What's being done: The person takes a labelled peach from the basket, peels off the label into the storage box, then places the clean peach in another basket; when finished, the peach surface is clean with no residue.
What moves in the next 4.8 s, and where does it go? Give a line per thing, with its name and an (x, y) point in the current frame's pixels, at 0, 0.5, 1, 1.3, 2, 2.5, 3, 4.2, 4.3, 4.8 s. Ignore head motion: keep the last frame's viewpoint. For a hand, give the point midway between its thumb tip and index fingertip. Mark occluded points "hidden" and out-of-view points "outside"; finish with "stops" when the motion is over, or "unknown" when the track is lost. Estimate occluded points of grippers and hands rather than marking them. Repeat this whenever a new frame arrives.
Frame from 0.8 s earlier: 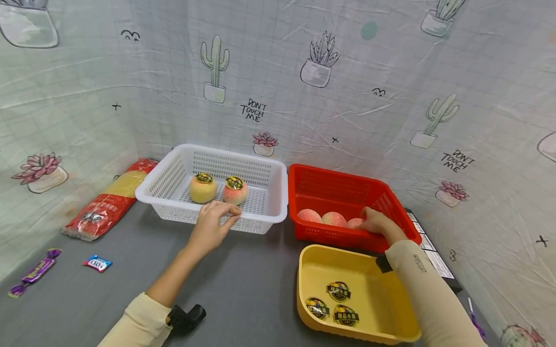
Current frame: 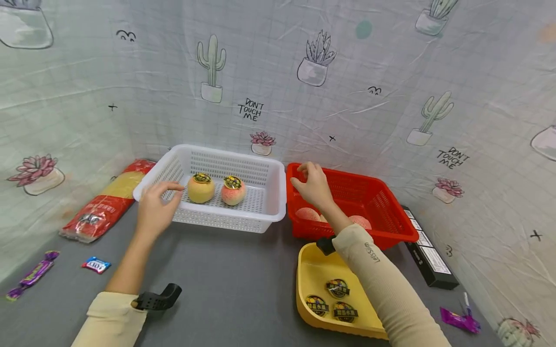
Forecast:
pink peach: (233, 193) (233, 193) (230, 193) (229, 194) (224, 198) (227, 194) (233, 225) (258, 312) stops
black and gold fruit label: (232, 182) (232, 182) (231, 183) (230, 183) (226, 189) (229, 185) (236, 215) (259, 299) stops
left hand: (179, 191) (149, 190) unknown
right hand: (293, 176) (245, 185) (232, 189) (229, 188) (224, 196) (225, 193) (232, 224) (268, 309) stops

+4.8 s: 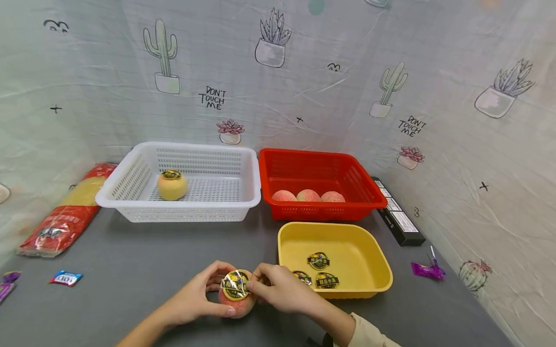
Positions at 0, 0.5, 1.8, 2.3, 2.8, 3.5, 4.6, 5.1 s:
pink peach: (236, 296) (237, 293) (237, 292) (236, 293) (236, 296) (298, 250) (355, 198) (351, 200)
black and gold fruit label: (235, 284) (273, 259) (341, 264) stops
left hand: (233, 288) (232, 289) (232, 289) (213, 232) (239, 204) stops
right hand: (245, 289) (283, 269) (338, 255) (266, 258) (225, 296) (290, 248) (349, 197) (346, 200)

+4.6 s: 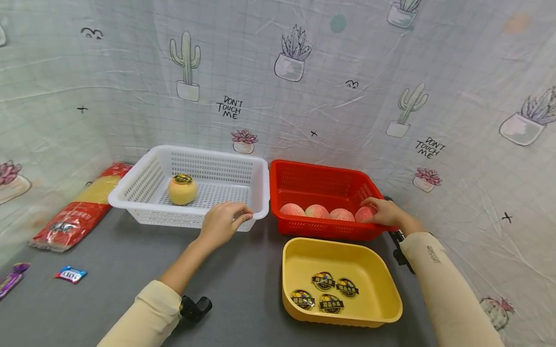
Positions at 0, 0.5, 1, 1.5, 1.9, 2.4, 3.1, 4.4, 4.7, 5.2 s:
yellow peach: (182, 190) (182, 190) (182, 190) (182, 190) (182, 190) (178, 191) (175, 197) (231, 311) (234, 316) (235, 318)
black and gold fruit label: (182, 178) (182, 178) (182, 178) (182, 178) (182, 178) (178, 180) (174, 187) (230, 302) (234, 307) (235, 306)
left hand: (249, 217) (249, 217) (199, 210) (148, 208) (148, 209) (148, 209) (149, 210) (203, 297) (218, 312) (229, 310)
right hand: (360, 214) (357, 217) (347, 195) (251, 163) (184, 180) (173, 188) (168, 195) (223, 314) (227, 318) (243, 307)

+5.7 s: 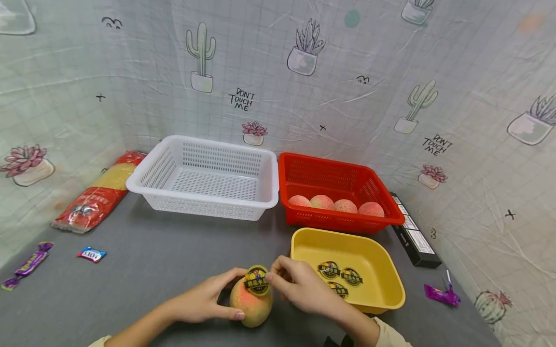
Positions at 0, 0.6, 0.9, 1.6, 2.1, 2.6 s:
yellow peach: (251, 302) (252, 299) (252, 300) (274, 280) (323, 209) hidden
black and gold fruit label: (256, 280) (312, 262) (305, 263) (306, 266) stops
left hand: (248, 295) (248, 295) (248, 296) (270, 275) (266, 212) unknown
right hand: (268, 278) (320, 266) (316, 269) (282, 273) (314, 208) unknown

